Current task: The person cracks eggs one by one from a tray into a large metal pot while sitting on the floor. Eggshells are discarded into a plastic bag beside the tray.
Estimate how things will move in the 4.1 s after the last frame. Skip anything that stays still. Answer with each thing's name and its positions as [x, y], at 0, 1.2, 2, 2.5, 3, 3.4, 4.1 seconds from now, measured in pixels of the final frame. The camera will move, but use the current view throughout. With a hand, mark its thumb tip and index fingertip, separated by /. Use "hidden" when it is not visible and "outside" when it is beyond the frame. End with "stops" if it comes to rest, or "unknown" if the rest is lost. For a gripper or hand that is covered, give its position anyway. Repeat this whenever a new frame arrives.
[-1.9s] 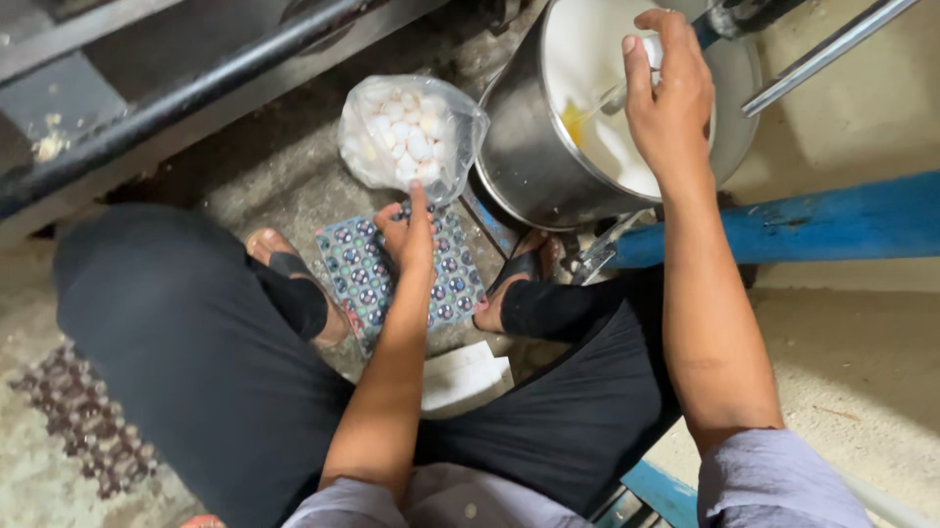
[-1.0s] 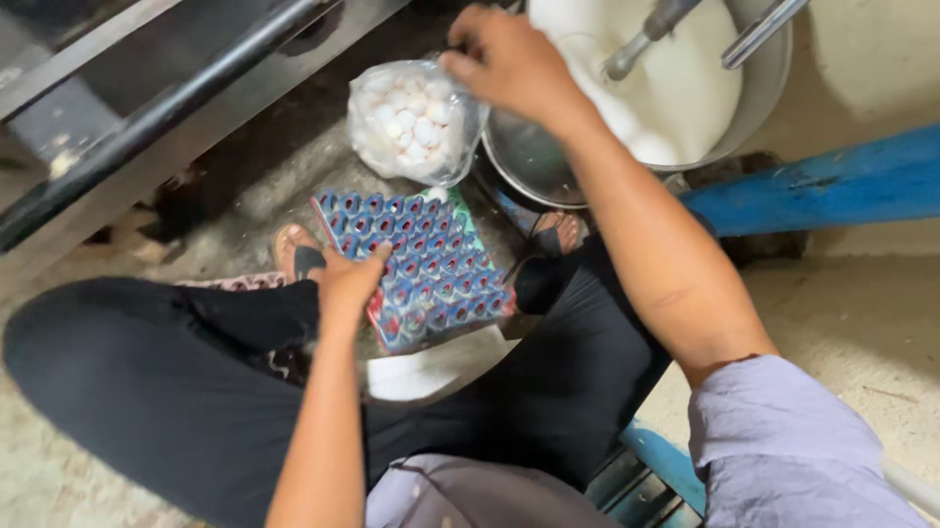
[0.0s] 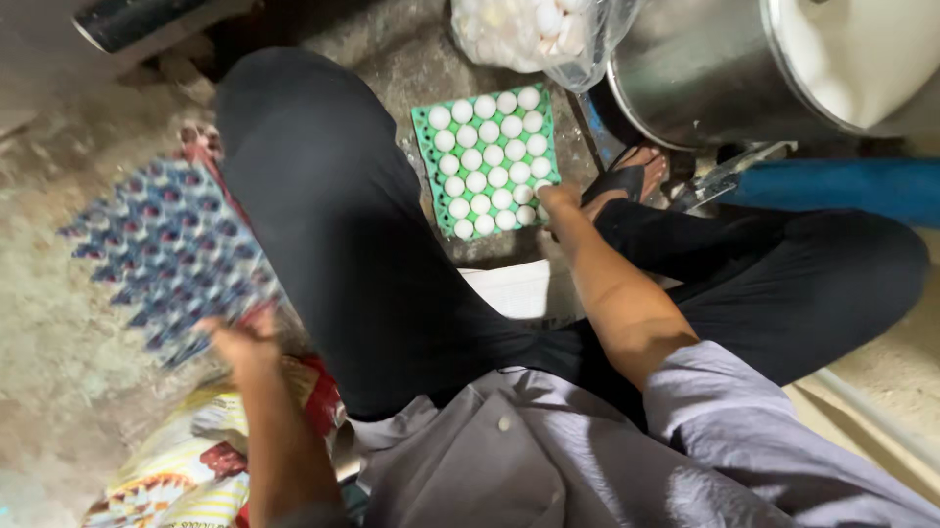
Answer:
stack of empty blue and red egg trays: [173, 257] [204, 257] stops
white egg: [542, 189] [751, 8] [786, 25] outside [587, 30] hidden hidden
white egg: hidden hidden [441, 145] [476, 142] [517, 96] outside outside
left hand: [181, 325]/[211, 299] [487, 127]/[460, 125] [455, 139]/[433, 135] [493, 140]/[473, 139] [540, 93]/[512, 76] [506, 65]/[503, 68] [475, 157]/[448, 139]
right hand: [537, 191]/[545, 189] [748, 22]/outside outside outside outside outside outside

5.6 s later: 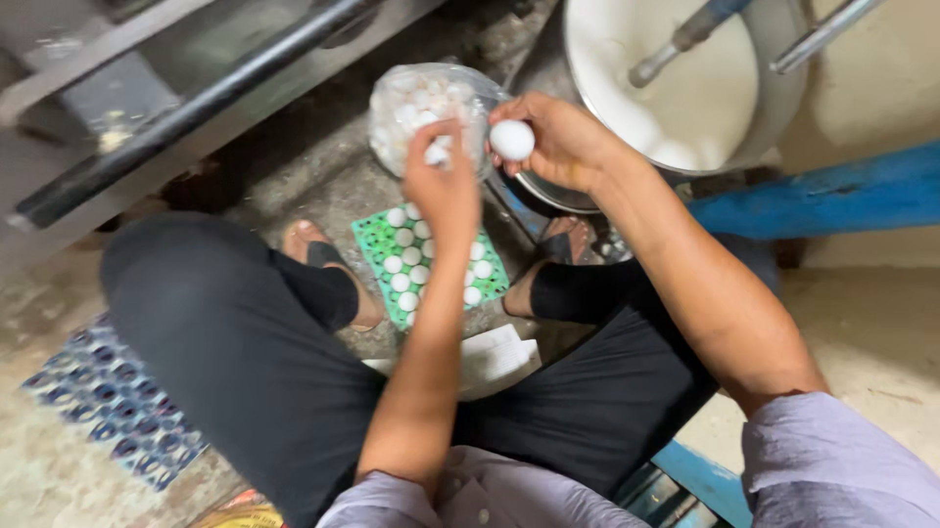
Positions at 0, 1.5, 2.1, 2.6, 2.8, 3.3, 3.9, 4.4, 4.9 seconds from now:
white egg: [511, 139] [679, 42] [652, 20] [639, 9] [634, 18] [643, 16] [658, 9] outside outside
left hand: [455, 136]/[449, 139] [475, 228]/[454, 236] [687, 26]/[660, 4] [670, 9]/outside [673, 17]/outside [674, 12]/outside outside outside outside
right hand: [514, 99]/[492, 116] outside outside outside [690, 13]/outside [707, 6]/outside [729, 8]/outside [762, 2]/outside [741, 7]/outside

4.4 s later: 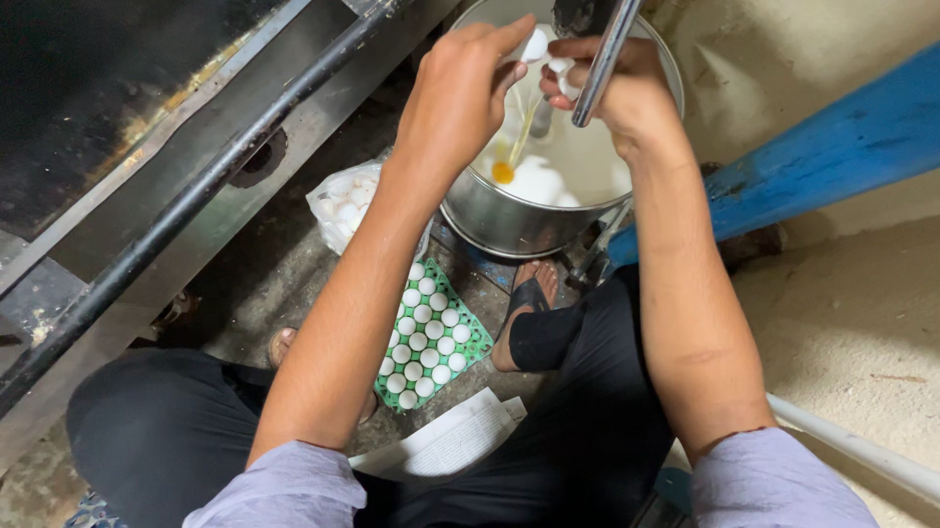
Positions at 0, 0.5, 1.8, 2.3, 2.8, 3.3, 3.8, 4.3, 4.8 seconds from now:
white egg: [545, 56] [524, 36] hidden hidden hidden hidden hidden hidden hidden
white egg: hidden hidden hidden [445, 307] [471, 151] [521, 126] [508, 94] hidden hidden
white egg: hidden hidden hidden [380, 339] [378, 291] [332, 252] [339, 252] [347, 224] [486, 140]
left hand: [520, 70]/[527, 20] [499, 76]/[517, 20] [394, 331]/[371, 328] [393, 336]/[374, 335] [375, 284]/[370, 286] [325, 250]/[317, 244] [332, 252]/[325, 248] [363, 229]/[332, 222] [356, 282]/[328, 285]
right hand: [572, 77]/[554, 50] [561, 82]/[544, 61] [465, 315]/[477, 303] [430, 302]/[426, 298] [459, 144]/[457, 118] [504, 92]/[505, 103] [472, 90]/[484, 84] [358, 178]/[359, 183] [480, 138]/[479, 123]

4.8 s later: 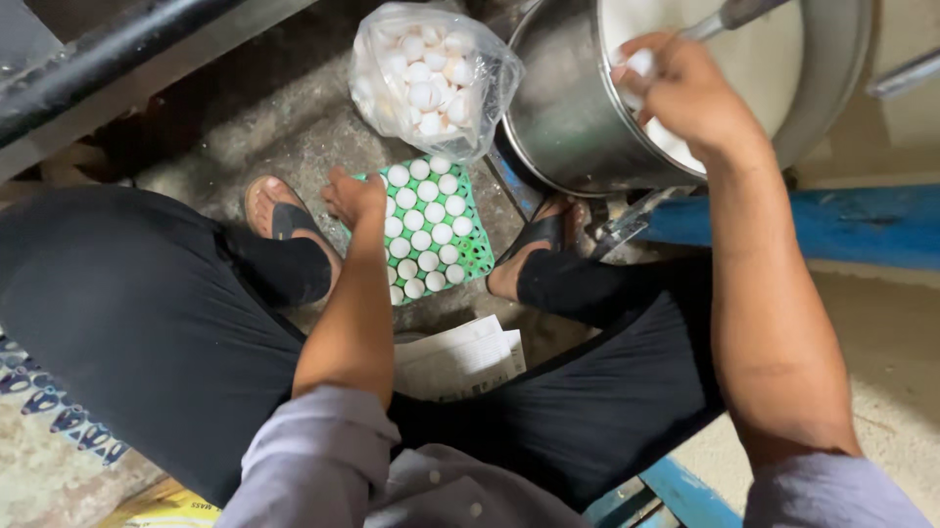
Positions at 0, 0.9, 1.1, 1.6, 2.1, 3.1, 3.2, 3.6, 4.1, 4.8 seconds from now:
white egg: [637, 67] [683, 45] [701, 22] hidden hidden hidden hidden hidden hidden hidden
white egg: hidden [372, 178] [365, 166] [432, 111] [519, 85] [694, 34] [698, 35] [698, 13] hidden hidden
white egg: hidden hidden hidden hidden hidden [396, 217] [404, 213] [390, 201] [497, 100] [664, 50]
left hand: [372, 176]/[337, 169] [380, 171]/[360, 174] [369, 162]/[351, 167] [451, 127]/[410, 104] [401, 214]/[363, 207] [416, 220]/[391, 215] [417, 216]/[392, 212] [400, 200]/[377, 205] [509, 142]/[469, 112] [414, 208]/[385, 188]
right hand: [634, 61]/[638, 42] [676, 16]/[674, 15] [668, 26]/[687, 1] [510, 27]/[526, 10] [643, 49]/[659, 33] [679, 6]/[674, 19] [681, 7]/[679, 17] outside [532, 56]/[502, 64] [664, 25]/[656, 25]

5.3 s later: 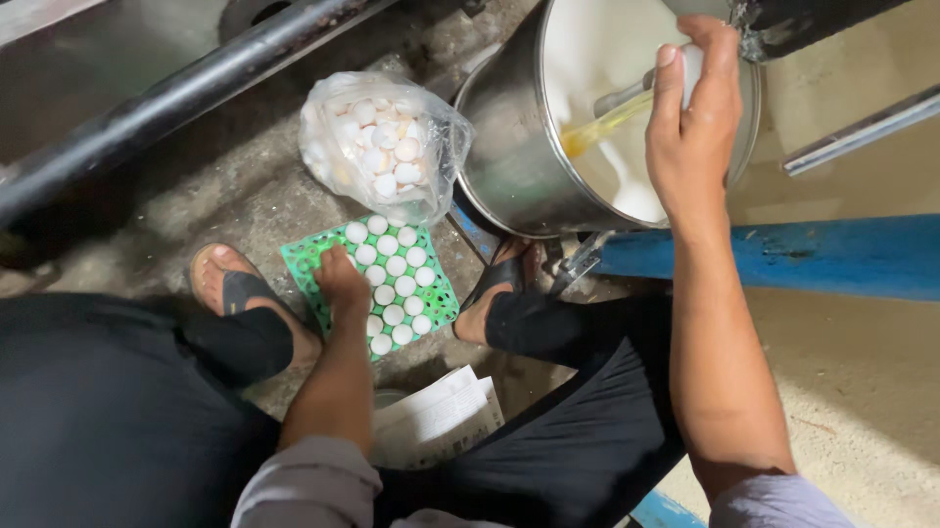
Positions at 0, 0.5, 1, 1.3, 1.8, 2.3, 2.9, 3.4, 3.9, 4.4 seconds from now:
white egg: hidden [322, 247] [553, 170] [642, 109] [651, 130] [591, 112] hidden hidden hidden hidden
white egg: hidden hidden hidden hidden [373, 308] [346, 242] [549, 171] [654, 120] [725, 58] hidden
left hand: [358, 274]/[343, 248] [305, 251]/[285, 249] [339, 213]/[318, 211] [387, 326]/[351, 310] [366, 315]/[344, 300] [344, 234]/[330, 235] [381, 207]/[361, 200] [385, 270]/[370, 248] [392, 267]/[364, 238] [391, 256]/[368, 239]
right hand: [662, 56]/[673, 37] [446, 162]/[476, 92] [572, 164]/[548, 138] [621, 103]/[633, 82] [647, 90]/[631, 103] [574, 102]/[588, 80] [553, 144]/[547, 138] [643, 89]/[630, 91] [690, 57]/[706, 27] unknown

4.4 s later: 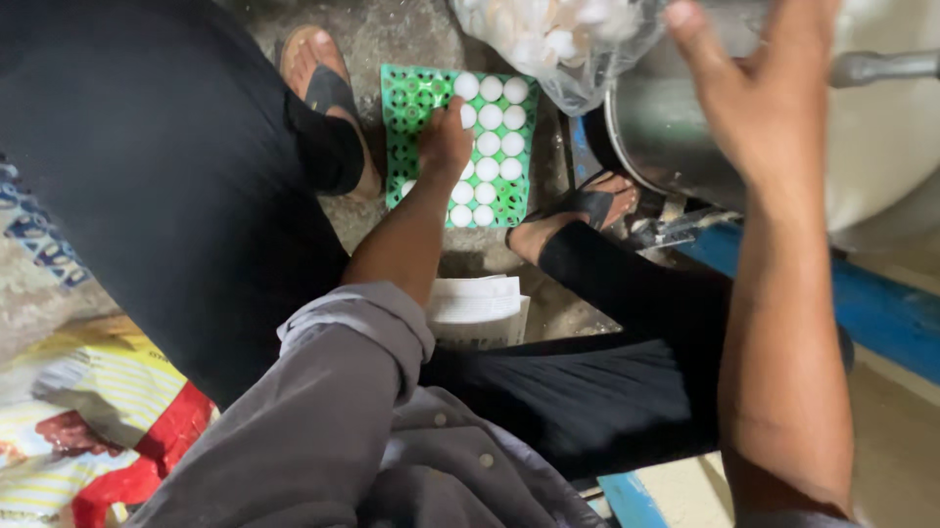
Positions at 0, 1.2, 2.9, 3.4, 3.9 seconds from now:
white egg: [464, 114] [450, 108] [526, 30] [503, 13] [479, 54]
white egg: [483, 216] [485, 215] hidden hidden [920, 197]
left hand: [476, 134]/[463, 104] [443, 84]/[454, 111] [546, 67]/[523, 0] [532, 49]/outside [520, 80]/[501, 10]

